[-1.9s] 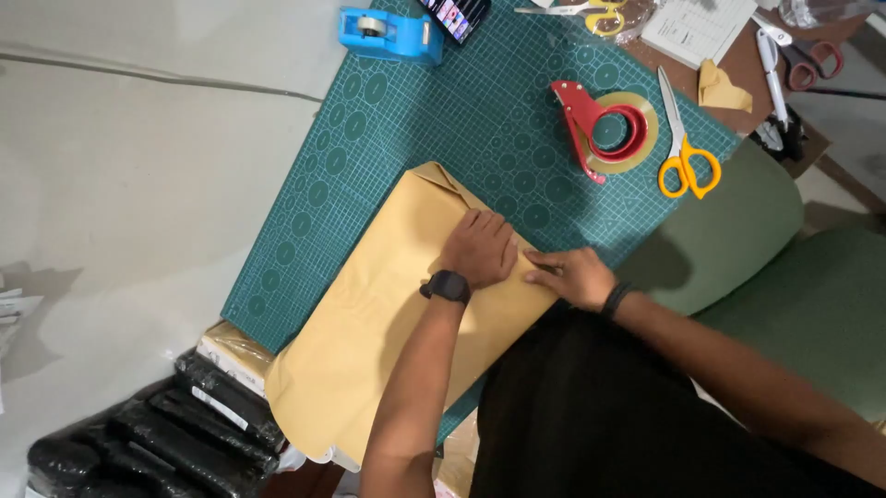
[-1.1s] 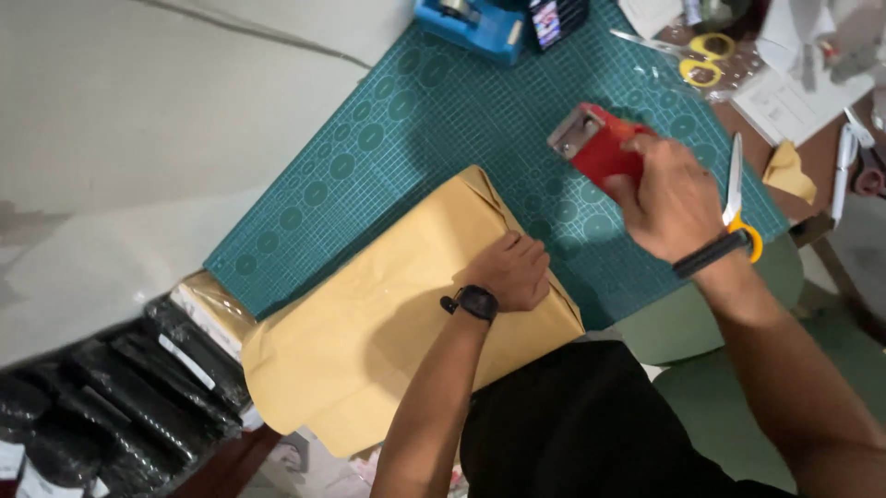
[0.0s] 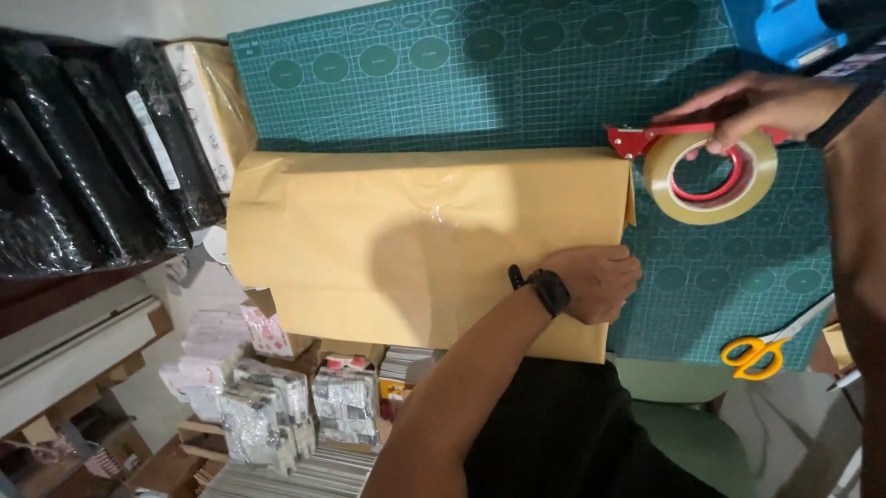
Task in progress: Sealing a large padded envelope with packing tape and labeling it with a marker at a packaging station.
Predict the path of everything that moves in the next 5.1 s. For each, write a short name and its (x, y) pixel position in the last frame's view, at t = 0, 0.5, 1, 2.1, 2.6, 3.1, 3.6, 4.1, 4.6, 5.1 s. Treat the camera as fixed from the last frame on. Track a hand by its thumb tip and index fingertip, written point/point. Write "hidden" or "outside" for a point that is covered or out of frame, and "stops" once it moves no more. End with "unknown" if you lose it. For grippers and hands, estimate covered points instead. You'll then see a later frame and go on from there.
tan paper-wrapped parcel: (432, 252) (429, 249) (428, 247) (448, 245) (446, 258) (450, 258) (450, 258) (458, 245) (479, 234) (446, 242)
red packing tape dispenser: (699, 166) (705, 160) (704, 183) (711, 304) (734, 321) (764, 254) (701, 151) (713, 190) (710, 185) (718, 185)
left hand: (628, 307)/(614, 288) (632, 307)/(614, 288) (629, 310)/(616, 289) (630, 301)/(606, 296) (641, 299)/(634, 290) (717, 195)/(711, 190) (617, 91)/(611, 107) (550, 145)/(517, 160) (628, 238)/(625, 236) (647, 284)/(634, 281)
right hand: (708, 147)/(665, 122) (709, 148)/(658, 121) (713, 176)/(674, 138) (718, 304)/(697, 261) (760, 328)/(756, 270) (745, 291)/(775, 232) (713, 198)/(696, 121) (727, 180)/(689, 145) (724, 178)/(683, 139) (724, 171)/(687, 143)

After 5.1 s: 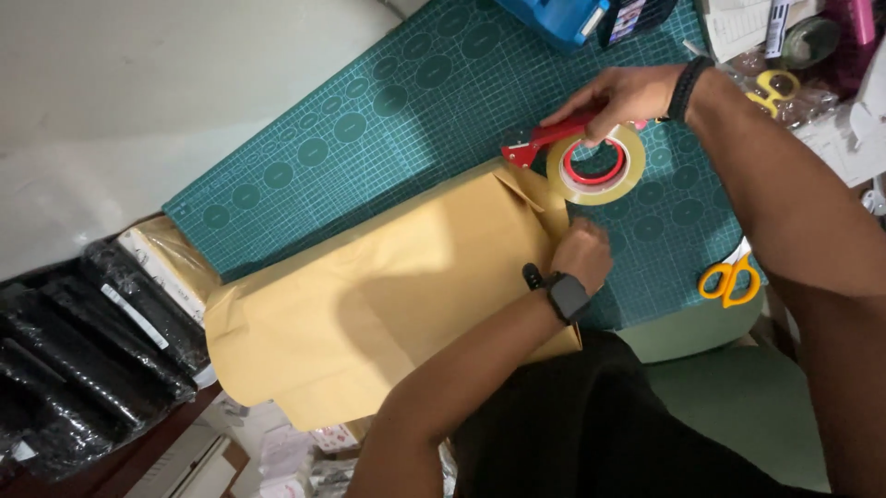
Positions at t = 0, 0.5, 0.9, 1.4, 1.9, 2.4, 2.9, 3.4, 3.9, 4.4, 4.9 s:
tan paper-wrapped parcel: (401, 296) (397, 297) (406, 300) (419, 306) (455, 312) (435, 293) (418, 307) (397, 289) (404, 302) stops
red packing tape dispenser: (584, 156) (574, 185) (567, 206) (620, 320) (611, 354) (587, 375) (526, 385) (545, 397) (576, 440) (627, 457) (631, 449)
left hand: (597, 256)/(588, 258) (561, 265)/(544, 253) (561, 280)/(541, 262) (554, 271)/(536, 264) (603, 304)/(611, 291) (582, 305)/(558, 301) (593, 371)/(571, 351) (564, 358)/(545, 339) (540, 404)/(519, 379) (637, 468)/(637, 441) (624, 431)/(617, 437)
right hand: (584, 142)/(547, 131) (578, 181)/(547, 152) (576, 208)/(548, 173) (632, 321)/(606, 286) (621, 348)/(600, 314) (593, 378)/(596, 338) (537, 392)/(556, 363) (553, 397)/(553, 362) (587, 435)/(570, 395) (621, 475)/(639, 456) (628, 468)/(650, 460)

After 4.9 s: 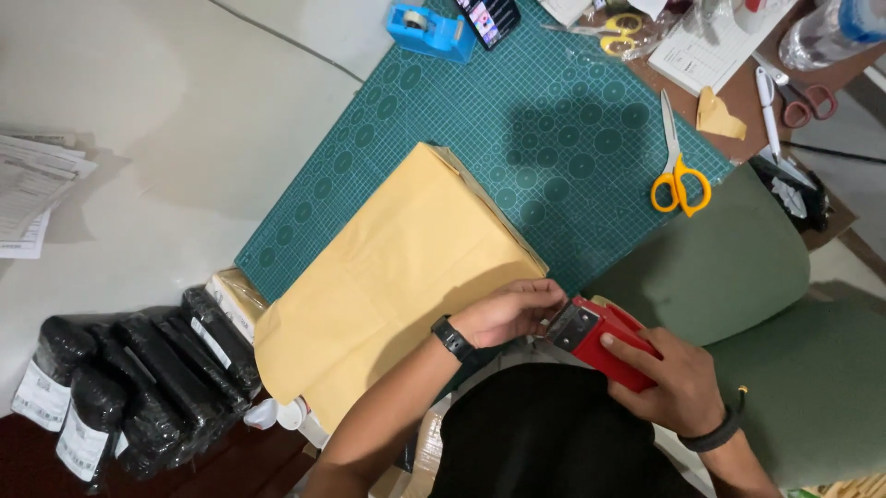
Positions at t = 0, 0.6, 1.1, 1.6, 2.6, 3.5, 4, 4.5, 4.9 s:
red packing tape dispenser: (598, 339) (583, 324) (587, 313) (545, 302) (517, 228) (525, 136) (501, 177) (584, 264) (602, 328)
left hand: (560, 297)/(556, 305) (539, 283)/(538, 293) (529, 282)/(527, 286) (471, 274)/(475, 276) (451, 198)/(459, 212) (379, 163)/(380, 164) (392, 140)/(392, 123) (497, 223)/(489, 230) (541, 261)/(524, 263)
right hand: (613, 371)/(609, 333) (601, 356)/(589, 320) (595, 345)/(597, 319) (561, 331)/(554, 306) (539, 264)/(519, 230) (523, 118)/(501, 116) (505, 167)/(483, 156) (586, 250)/(556, 237) (609, 320)/(583, 291)

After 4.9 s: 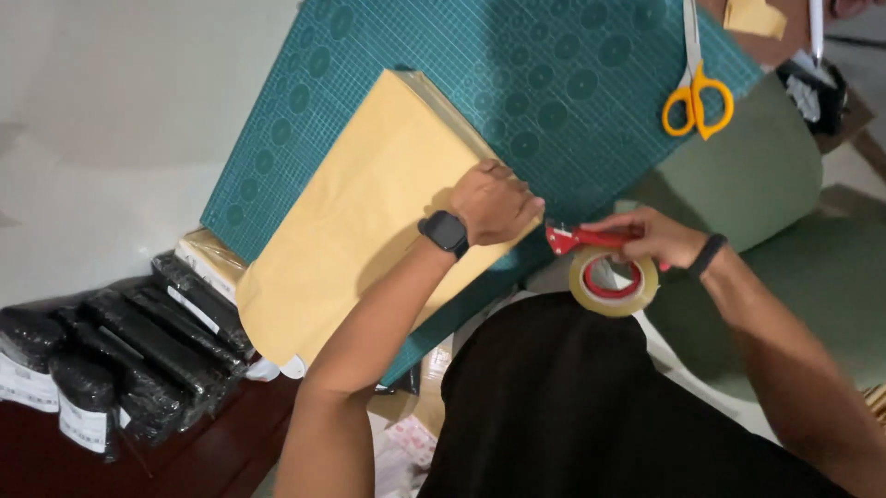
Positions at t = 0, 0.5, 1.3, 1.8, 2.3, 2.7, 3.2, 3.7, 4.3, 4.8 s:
tan paper-wrapped parcel: (381, 228) (384, 228) (383, 230) (383, 230) (383, 230) (384, 230) (380, 223) (380, 220) (367, 252) (353, 255)
red packing tape dispenser: (605, 267) (573, 322) (603, 221) (497, 85) (483, 51) (524, 118) (588, 257) (576, 279) (622, 210) (584, 147)
left hand: (539, 202)/(519, 203) (561, 238)/(534, 234) (528, 171)/(545, 191) (423, 35)/(423, 66) (381, 85)/(381, 102) (374, 102)/(363, 134) (538, 175)/(532, 171) (559, 224)/(529, 220) (339, 202)/(334, 187) (293, 205)/(306, 213)
right hand: (613, 259)/(585, 228) (566, 307)/(534, 299) (616, 260)/(609, 210) (511, 113)/(480, 48) (467, 28)/(444, 19) (516, 102)/(497, 88) (601, 251)/(583, 219) (569, 262)/(556, 238) (613, 223)/(638, 181) (510, 248)/(528, 221)

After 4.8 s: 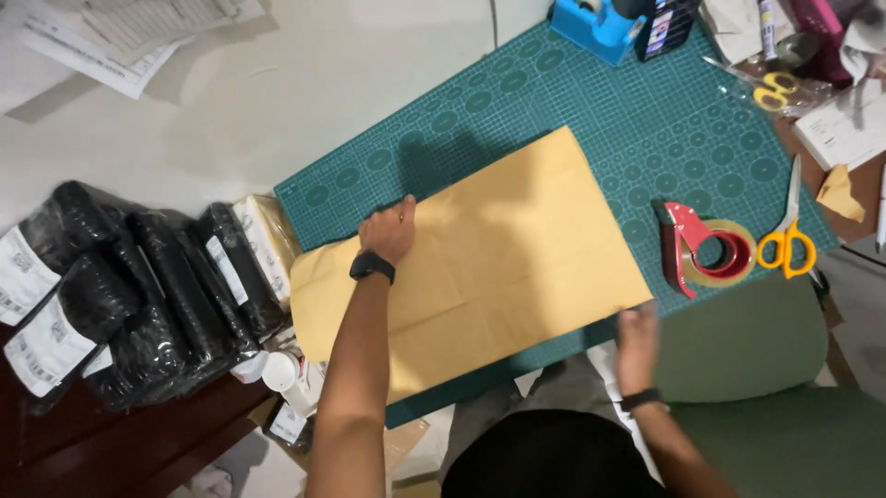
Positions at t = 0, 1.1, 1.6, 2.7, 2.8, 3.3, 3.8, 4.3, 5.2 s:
tan paper-wrapped parcel: (471, 263) (454, 223) (461, 220) (465, 231) (467, 240) (465, 232) (477, 224) (475, 212) (476, 211)
left hand: (416, 200)/(410, 214) (391, 248)/(386, 237) (416, 261)/(398, 235) (464, 343)/(466, 330) (429, 345)/(429, 339) (467, 368)/(463, 367) (434, 359)/(420, 337) (522, 324)/(562, 290) (536, 298)/(567, 294)
right hand: (627, 307)/(642, 289) (516, 177)/(521, 139) (542, 192)/(550, 184) (546, 338)/(550, 342) (549, 344)/(554, 347) (566, 349)/(571, 347) (548, 312)/(556, 312) (533, 302)/(534, 295) (572, 280)/(569, 292)

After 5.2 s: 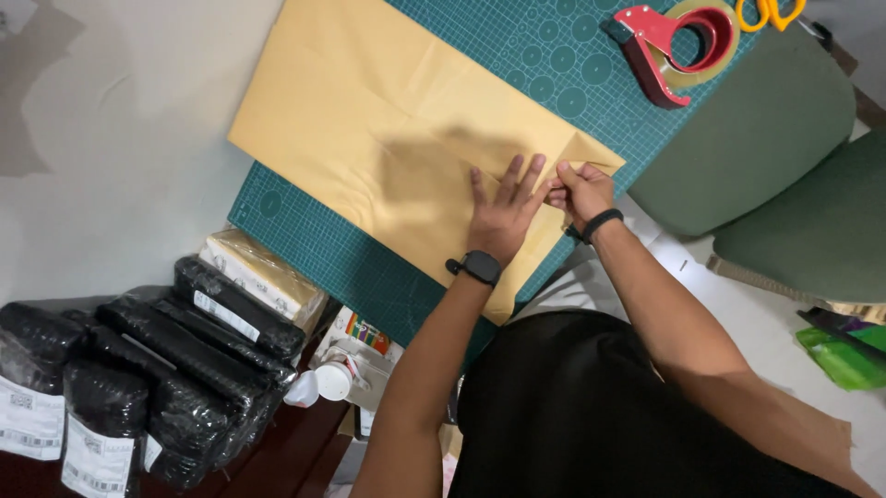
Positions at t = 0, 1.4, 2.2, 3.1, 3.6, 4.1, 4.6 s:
left hand: (526, 194)/(554, 173) (574, 207)/(603, 185) (551, 213)/(551, 193) (532, 222)/(542, 202) (517, 233)/(527, 205) (514, 234)/(523, 217) (515, 237)/(529, 220)
right hand: (559, 161)/(561, 175) (524, 225)/(521, 210) (536, 211)/(550, 163) (492, 315)/(501, 270) (503, 254)/(515, 263) (504, 255)/(514, 260) (494, 297)/(491, 292)

